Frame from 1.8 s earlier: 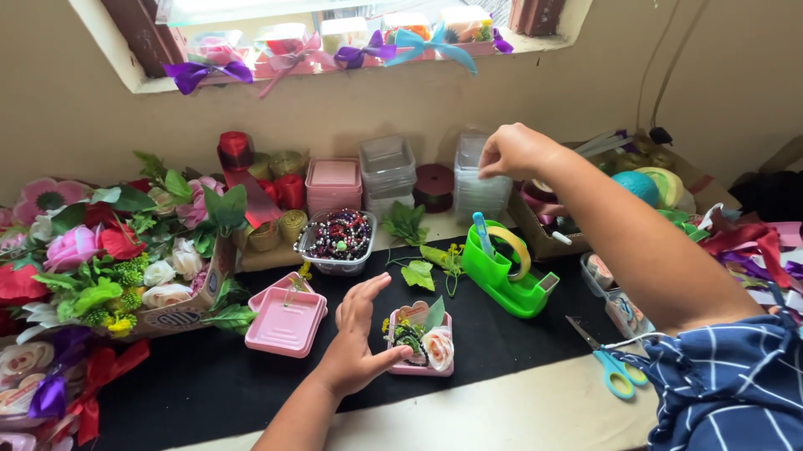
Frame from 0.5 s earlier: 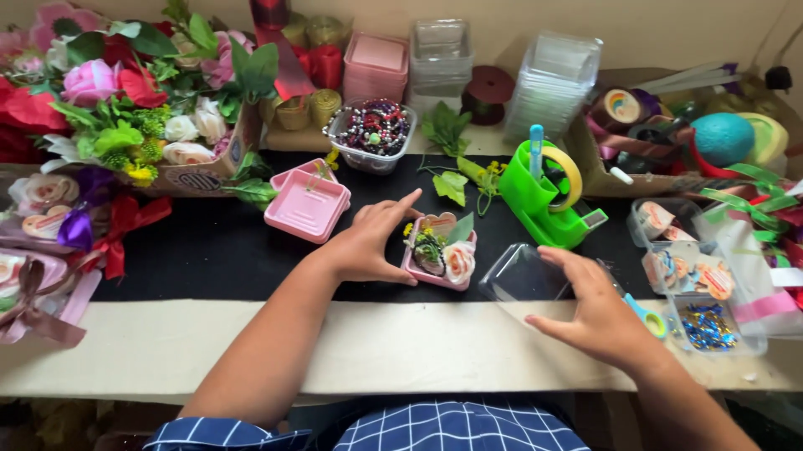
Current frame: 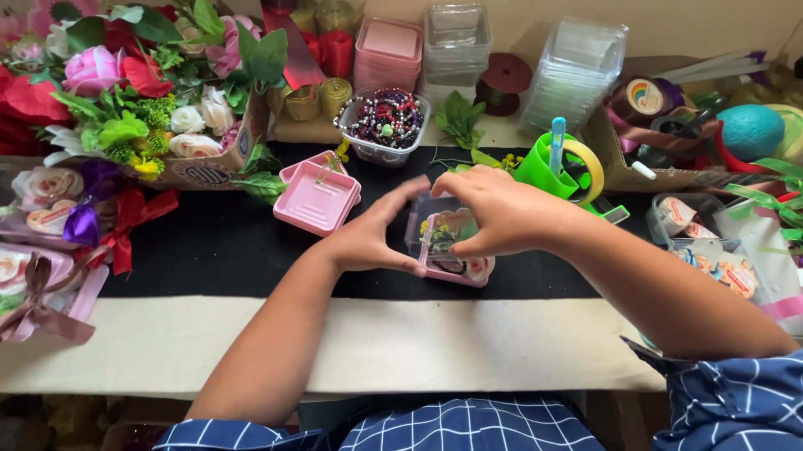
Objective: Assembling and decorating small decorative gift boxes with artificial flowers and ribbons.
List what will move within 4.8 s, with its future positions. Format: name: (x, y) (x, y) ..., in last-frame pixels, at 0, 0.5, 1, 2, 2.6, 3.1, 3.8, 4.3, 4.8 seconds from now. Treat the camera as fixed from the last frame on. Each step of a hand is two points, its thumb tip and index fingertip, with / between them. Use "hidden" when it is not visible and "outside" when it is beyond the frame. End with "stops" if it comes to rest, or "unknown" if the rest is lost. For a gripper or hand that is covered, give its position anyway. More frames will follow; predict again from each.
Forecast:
clear plastic box lid: (442, 225) (453, 225) (460, 224) (465, 233) (462, 232) (462, 233) (465, 238) stops
left hand: (418, 281)/(416, 166) (430, 256)/(433, 190) (440, 241)/(444, 186) (433, 270)/(436, 182) (411, 198)/(408, 199) (412, 198)/(393, 190) (443, 275)/(452, 194) (440, 280)/(455, 194) (439, 284)/(453, 190)
right hand: (457, 254)/(436, 197) (489, 289)/(506, 188) (487, 290)/(512, 193) (481, 284)/(495, 198) (481, 281)/(493, 201) (480, 282)/(490, 203) (484, 285)/(490, 208) (489, 284)/(507, 200) (488, 288)/(506, 208)

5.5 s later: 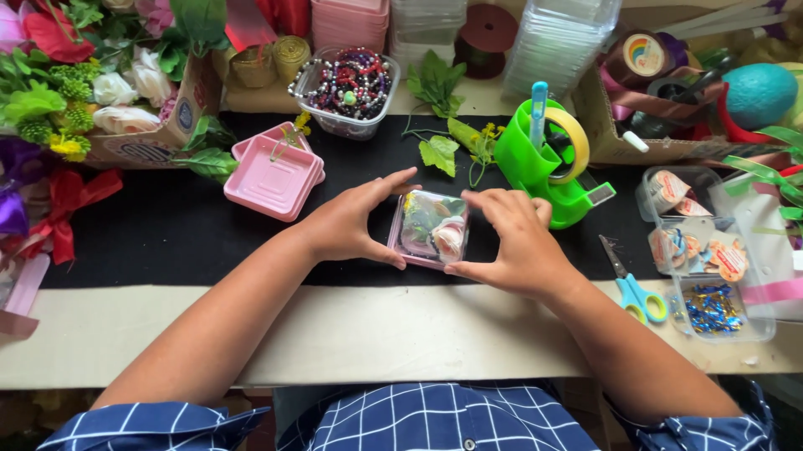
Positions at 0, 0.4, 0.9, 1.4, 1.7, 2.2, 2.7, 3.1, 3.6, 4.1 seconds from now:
small piece of clear tape: hidden hidden hidden hidden hidden hidden hidden (596, 197) (587, 212) (580, 187)
left hand: (401, 269)/(413, 165) (398, 275)/(418, 173) (411, 297)/(400, 171) (420, 284)/(412, 191) (419, 285)/(406, 183) (402, 264)/(386, 180) (389, 239)/(388, 187) stops
right hand: (452, 276)/(466, 195) (454, 284)/(464, 201) (476, 273)/(455, 202) (463, 270)/(449, 199) (463, 277)/(451, 203) (530, 207)/(535, 177) (573, 185)/(570, 189) (610, 189)/(602, 190) (587, 216)/(588, 221) (586, 192)/(625, 124)

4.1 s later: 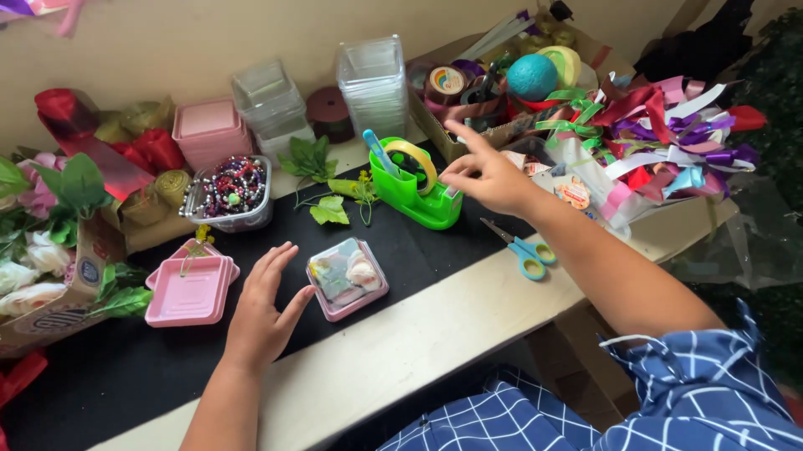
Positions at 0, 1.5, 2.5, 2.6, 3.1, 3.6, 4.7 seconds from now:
pink box base filled with flowers: (348, 282) (348, 282) (348, 282) (348, 282) (348, 282) (348, 282) (336, 270)
small piece of clear tape: (443, 182) (465, 200) (439, 239) (434, 243) (431, 247) hidden hidden
left hand: (313, 291)/(294, 249) (312, 294)/(289, 250) (463, 310)/(456, 291) (467, 311)/(458, 294) (466, 310)/(458, 300) (349, 312)/(302, 226) (338, 311)/(319, 230)
right hand: (448, 183)/(449, 124) (469, 202)/(483, 156) (499, 277)/(441, 239) (493, 280)/(437, 243) (486, 284)/(432, 248) (410, 247)/(398, 202) (384, 253)/(375, 165)

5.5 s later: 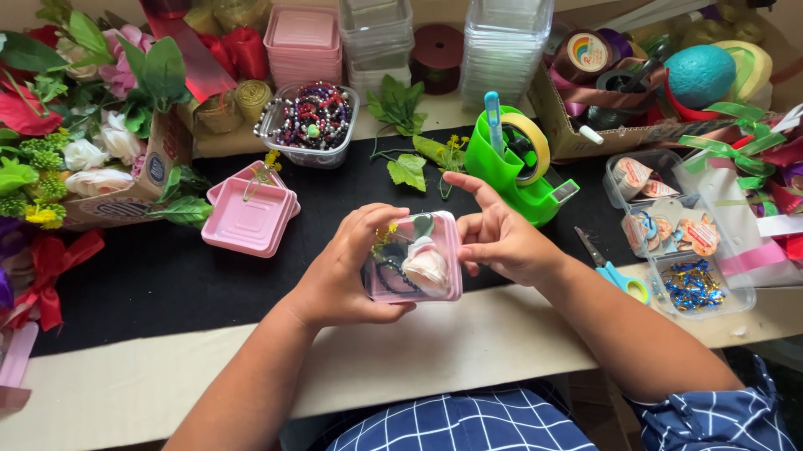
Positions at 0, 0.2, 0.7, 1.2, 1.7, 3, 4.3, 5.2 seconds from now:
clear plastic box lid: (413, 258) (403, 251) (403, 245) (400, 264) (400, 264) (430, 264) (431, 267) (440, 237)
pink box base filled with flowers: (415, 259) (406, 254) (404, 248) (401, 271) (401, 271) (429, 270) (430, 272) (439, 242)
left hand: (407, 305)/(404, 214) (397, 296)/(393, 207) (397, 292)/(391, 203) (420, 273)/(395, 199) (403, 256)/(401, 253) (378, 287)/(383, 222) (390, 277)/(382, 211) (388, 225)/(400, 237)
right hand: (463, 254)/(447, 177) (455, 249)/(464, 175) (449, 239)/(446, 188) (450, 235)/(445, 223) (436, 270)/(420, 234) (461, 296)/(443, 180) (455, 305)/(446, 192) (452, 282)/(474, 170)

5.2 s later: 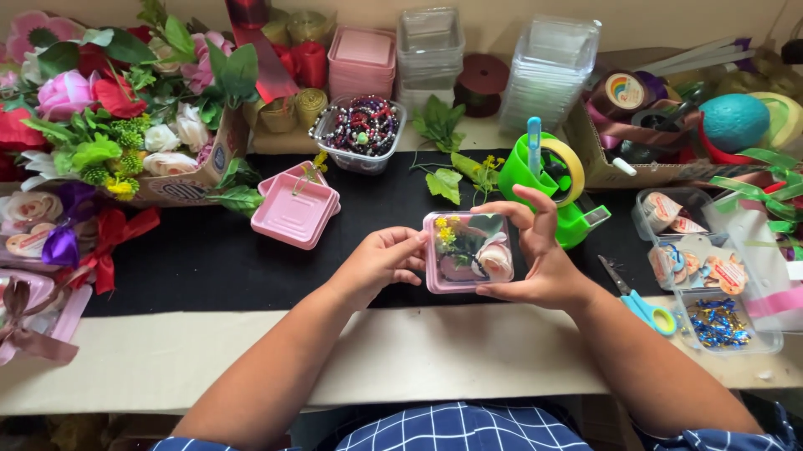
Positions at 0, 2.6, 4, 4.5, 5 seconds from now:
small purple ribbon bow: hidden outside outside outside (473, 275)
small purple ribbon bow: hidden outside outside outside (499, 286)
right hand: (480, 293)/(513, 188) outside outside outside (507, 280)/(501, 270)

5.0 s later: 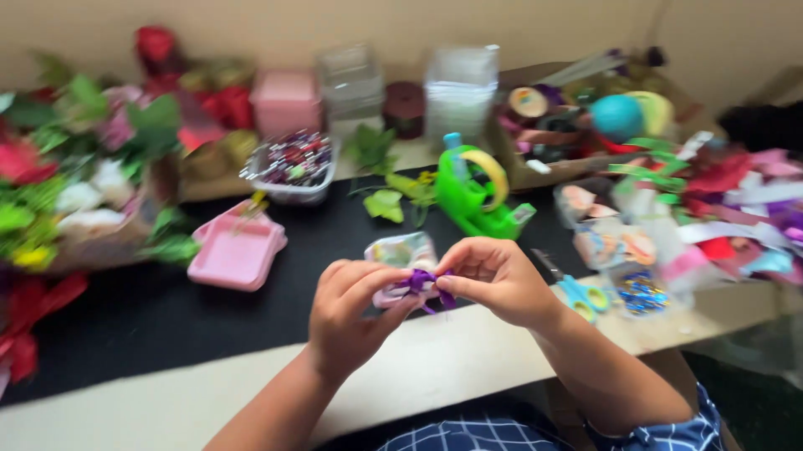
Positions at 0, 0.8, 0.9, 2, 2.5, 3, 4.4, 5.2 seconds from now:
small purple ribbon bow: (415, 283) (375, 251) (384, 248) (412, 279) (402, 265) (408, 264) (399, 259) (407, 267)
small purple ribbon bow: (439, 289) (473, 233) (474, 235) (801, 208) hidden hidden hidden hidden
left hand: (418, 303)/(402, 275) (372, 259)/(366, 251) (377, 263)/(370, 256) (390, 284)/(392, 271) (379, 263)/(376, 259) (388, 265)/(384, 263) (383, 255)/(380, 258) (386, 262)/(384, 262)
right hand: (447, 283)/(441, 274) (493, 250)/(487, 237) (493, 255)/(484, 243) (777, 214)/(798, 198) (408, 279)/(404, 238) (406, 273)/(404, 262) (416, 253)/(411, 243) (404, 277)/(399, 262)

